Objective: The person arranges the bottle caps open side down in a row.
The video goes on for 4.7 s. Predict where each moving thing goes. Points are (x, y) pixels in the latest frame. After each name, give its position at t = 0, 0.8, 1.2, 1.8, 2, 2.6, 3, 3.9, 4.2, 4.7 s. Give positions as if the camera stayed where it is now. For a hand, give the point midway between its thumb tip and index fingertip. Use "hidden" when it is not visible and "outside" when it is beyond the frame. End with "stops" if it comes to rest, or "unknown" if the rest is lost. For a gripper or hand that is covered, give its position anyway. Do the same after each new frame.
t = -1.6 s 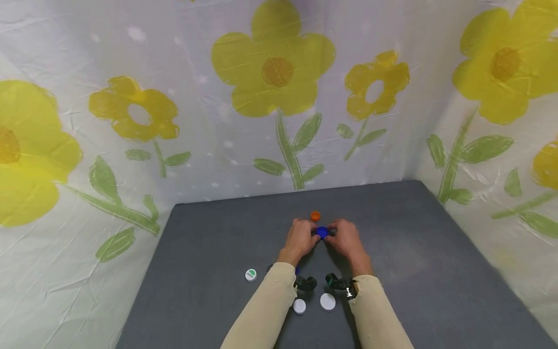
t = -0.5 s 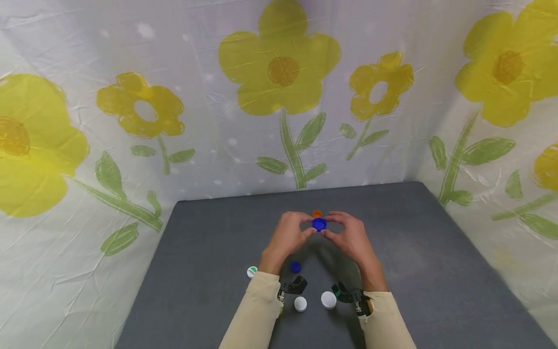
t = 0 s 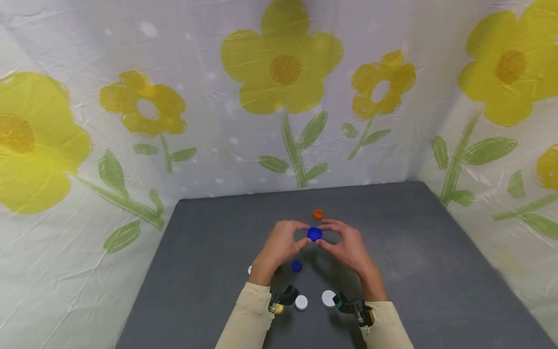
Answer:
large blue bottle cap: (315, 234) (312, 232) (309, 227) (308, 229) (312, 228) (319, 237) (321, 246) (321, 259) stops
left hand: (305, 232) (303, 232) (298, 228) (298, 232) (298, 228) (311, 237) (313, 245) (312, 258) (311, 262) (311, 255)
right hand: (313, 235) (311, 233) (309, 227) (305, 230) (308, 229) (317, 239) (318, 247) (317, 260) (317, 263) (320, 253)

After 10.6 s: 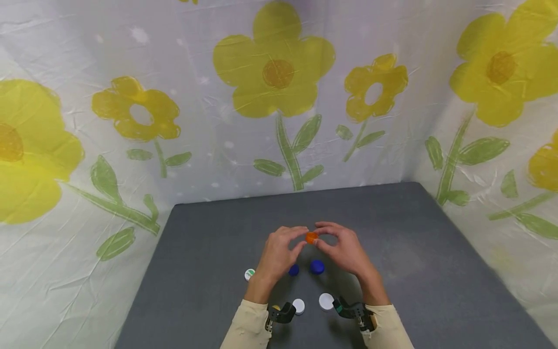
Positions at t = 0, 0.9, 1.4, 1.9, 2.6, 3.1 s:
orange bottle cap: (311, 238) (306, 234) (309, 239) (327, 238) (339, 254) (338, 261)
left hand: (302, 237) (298, 234) (301, 239) (318, 237) (330, 252) (329, 258)
right hand: (309, 238) (308, 235) (307, 240) (324, 240) (337, 254) (336, 260)

